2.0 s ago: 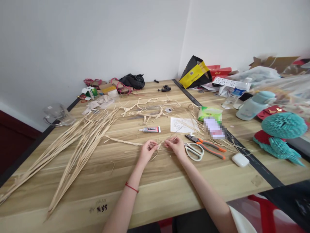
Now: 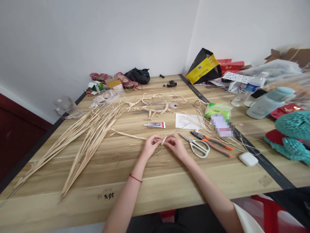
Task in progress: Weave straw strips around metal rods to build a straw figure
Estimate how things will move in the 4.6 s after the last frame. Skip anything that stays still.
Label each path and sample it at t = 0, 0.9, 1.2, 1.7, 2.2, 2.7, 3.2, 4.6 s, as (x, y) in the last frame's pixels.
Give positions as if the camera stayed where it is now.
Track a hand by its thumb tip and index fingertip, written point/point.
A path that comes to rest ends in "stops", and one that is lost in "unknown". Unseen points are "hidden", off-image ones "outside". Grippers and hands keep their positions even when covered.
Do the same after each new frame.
left hand: (162, 141)/(162, 139) (147, 140)/(149, 136) (146, 140)/(149, 138) (158, 143)/(159, 143) (156, 142)/(160, 143) (160, 145)/(161, 141) (161, 142)/(160, 142) (157, 139)/(158, 141)
right hand: (164, 143)/(164, 144) (169, 143)/(166, 130) (169, 142)/(166, 130) (167, 145)/(163, 133) (164, 147)/(161, 135) (166, 146)/(161, 137) (165, 144)/(160, 137) (161, 143)/(160, 143)

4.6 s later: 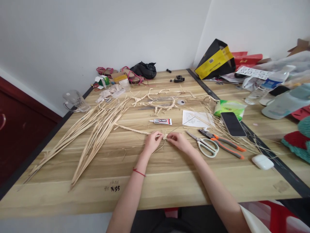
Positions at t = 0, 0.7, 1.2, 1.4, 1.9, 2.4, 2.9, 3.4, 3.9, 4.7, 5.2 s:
straw figure with metal rods: (165, 137) (168, 121) (177, 112) (175, 108) (175, 109) (176, 113) (176, 112) (176, 110) stops
left hand: (163, 136)/(163, 138) (165, 120)/(165, 121) (177, 114)/(174, 116) (175, 109)/(170, 113) (175, 109)/(170, 113) (176, 112)/(174, 114) (175, 112)/(171, 115) (178, 113)/(172, 117) (177, 114)/(172, 119) (172, 114)/(172, 115) (182, 113)/(176, 109)
right hand: (167, 140)/(166, 139) (174, 131)/(174, 127) (180, 115)/(180, 112) (178, 109)/(178, 106) (177, 111)/(177, 107) (176, 116)/(180, 111) (177, 113)/(181, 113) (177, 108)/(178, 109) (179, 108)/(181, 109) stops

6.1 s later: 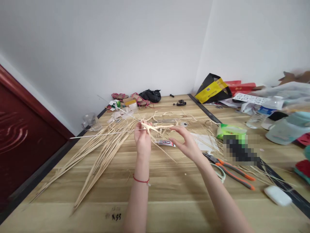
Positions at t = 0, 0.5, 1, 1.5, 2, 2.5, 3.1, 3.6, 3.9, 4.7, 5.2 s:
straw figure with metal rods: (148, 128) (167, 133) (166, 133) (164, 135) (164, 136) (164, 137) (169, 131) (168, 131) stops
left hand: (147, 127)/(143, 124) (166, 133)/(162, 129) (164, 128)/(164, 128) (163, 128)/(165, 126) (164, 132)/(165, 132) (164, 130)/(164, 133) (166, 127)/(167, 128) (166, 128)/(166, 128) (164, 128)/(163, 129) (163, 128)/(164, 130) (162, 128)/(162, 129)
right hand: (170, 139)/(169, 129) (172, 139)/(169, 130) (172, 140)/(167, 132) (171, 142)/(165, 135) (173, 142)/(164, 137) (170, 143)/(164, 137) (174, 134)/(177, 133) (171, 137)/(170, 139) (171, 137)/(172, 143) stops

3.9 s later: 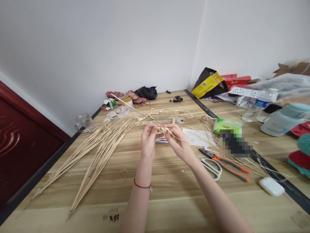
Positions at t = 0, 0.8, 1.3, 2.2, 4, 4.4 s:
straw figure with metal rods: (162, 129) (162, 130) (161, 129) (159, 134) stops
right hand: (166, 136)/(167, 141) (165, 137)/(168, 141) (164, 136)/(166, 141) (166, 141)/(164, 143) (161, 141)/(161, 143) (161, 141)/(160, 143)

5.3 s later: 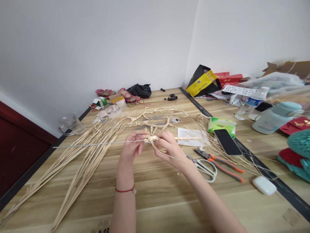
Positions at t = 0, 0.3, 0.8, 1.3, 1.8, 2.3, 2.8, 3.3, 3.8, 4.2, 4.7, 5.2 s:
left hand: (146, 137)/(148, 135) (146, 136)/(148, 135) (146, 136)/(149, 135) (145, 136)/(149, 134) (145, 136)/(148, 136) (146, 136)/(148, 135) (145, 135)/(148, 135) (144, 134)/(148, 134) (144, 133)/(147, 134) (146, 132)/(148, 132) (149, 130)/(147, 135) (151, 134)/(148, 135)

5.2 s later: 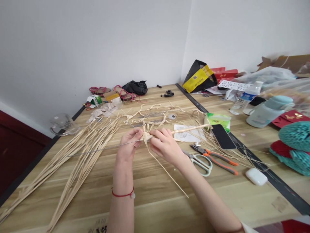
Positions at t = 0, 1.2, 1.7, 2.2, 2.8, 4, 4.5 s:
straw figure with metal rods: (146, 137) (154, 127) (153, 128) (156, 129) (159, 128) (161, 130) (161, 127)
left hand: (145, 131)/(143, 133) (155, 130)/(152, 132) (150, 132)/(150, 132) (154, 131)/(151, 134) (156, 133)/(157, 136) (156, 134)/(157, 137) (155, 132)/(158, 133)
right hand: (150, 143)/(151, 146) (156, 136)/(157, 139) (159, 134)/(156, 124) (157, 137)/(156, 127) (159, 132)/(161, 134) (161, 132)/(163, 138) (164, 128)/(162, 131)

